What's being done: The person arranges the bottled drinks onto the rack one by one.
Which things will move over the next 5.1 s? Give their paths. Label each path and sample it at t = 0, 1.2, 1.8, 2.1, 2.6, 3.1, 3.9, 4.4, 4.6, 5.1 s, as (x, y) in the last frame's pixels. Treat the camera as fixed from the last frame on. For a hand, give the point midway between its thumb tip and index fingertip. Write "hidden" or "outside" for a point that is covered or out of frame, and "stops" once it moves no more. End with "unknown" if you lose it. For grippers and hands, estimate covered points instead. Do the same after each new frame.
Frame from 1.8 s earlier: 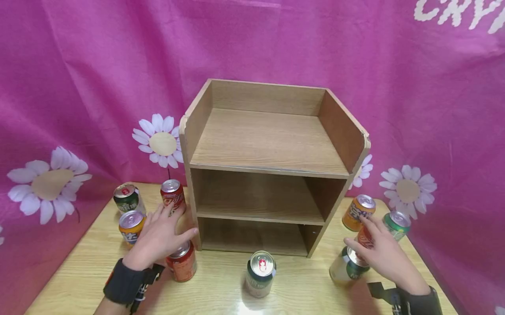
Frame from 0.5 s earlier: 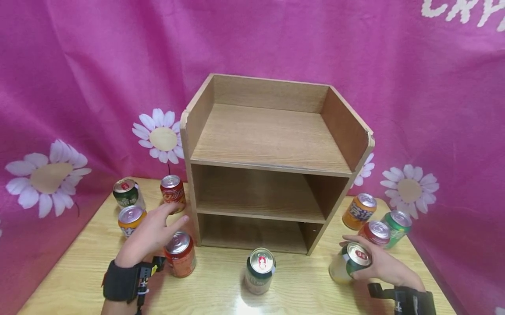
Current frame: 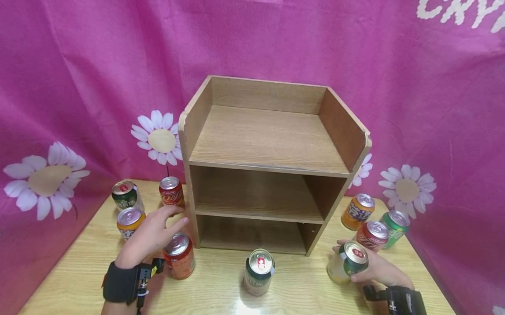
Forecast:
green and gold kvass can: (347, 262) (343, 239) (344, 237) (345, 239) (336, 229) (328, 201) (323, 161) (317, 145) (316, 142) (309, 135)
right hand: (344, 255) (336, 231) (338, 225) (338, 227) (329, 218) (322, 192) (318, 149) (313, 131) (313, 129) (307, 131)

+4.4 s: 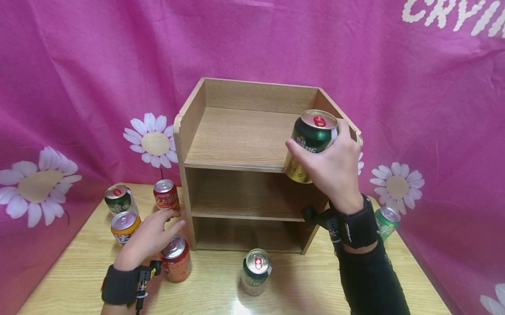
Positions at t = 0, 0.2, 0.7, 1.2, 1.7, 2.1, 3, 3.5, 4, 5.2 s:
green and gold kvass can: (310, 145) (309, 142) (302, 135) (295, 130) (288, 128) (283, 128) (266, 127) (260, 126) (252, 125) (230, 123)
right hand: (306, 132) (306, 129) (300, 131) (292, 134) (288, 132) (281, 135) (265, 135) (258, 135) (251, 135) (231, 134)

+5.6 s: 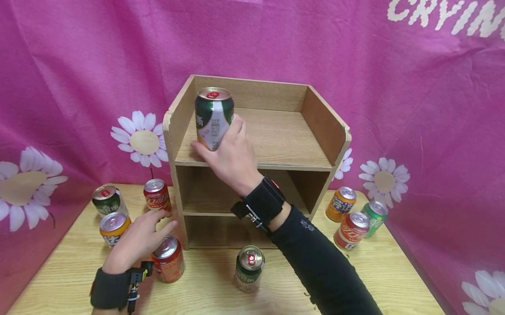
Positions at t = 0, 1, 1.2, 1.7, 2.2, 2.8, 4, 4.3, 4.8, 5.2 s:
green and gold kvass can: (214, 120) (209, 119) (209, 120) (209, 119) (209, 120) (208, 120) (207, 120) (204, 120) stops
right hand: (216, 132) (211, 131) (211, 131) (213, 130) (212, 132) (212, 132) (209, 133) (208, 132) (207, 135) (205, 137)

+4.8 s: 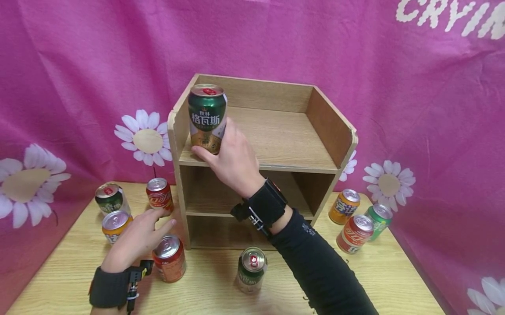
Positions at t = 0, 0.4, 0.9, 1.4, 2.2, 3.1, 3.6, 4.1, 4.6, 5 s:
red Coca-Cola can: (169, 259) (169, 259) (169, 259) (169, 259) (169, 259) (170, 258) (171, 258) (174, 256) (174, 252) (174, 238)
left hand: (181, 214) (181, 214) (179, 214) (181, 214) (181, 226) (183, 245) (184, 245) (188, 243) (188, 239) (190, 223)
right hand: (211, 134) (210, 137) (210, 139) (214, 139) (277, 204) (291, 234) (292, 234) (292, 234) (289, 236) (288, 238)

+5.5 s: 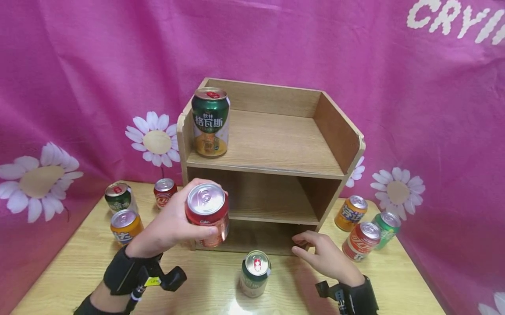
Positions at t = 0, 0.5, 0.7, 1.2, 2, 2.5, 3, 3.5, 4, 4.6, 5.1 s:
red Coca-Cola can: (208, 214) (239, 185) (249, 175) (259, 155) (269, 138) (266, 131) stops
left hand: (224, 205) (254, 175) (262, 164) (272, 142) (276, 123) (272, 113) (267, 118) (267, 126) (266, 128) stops

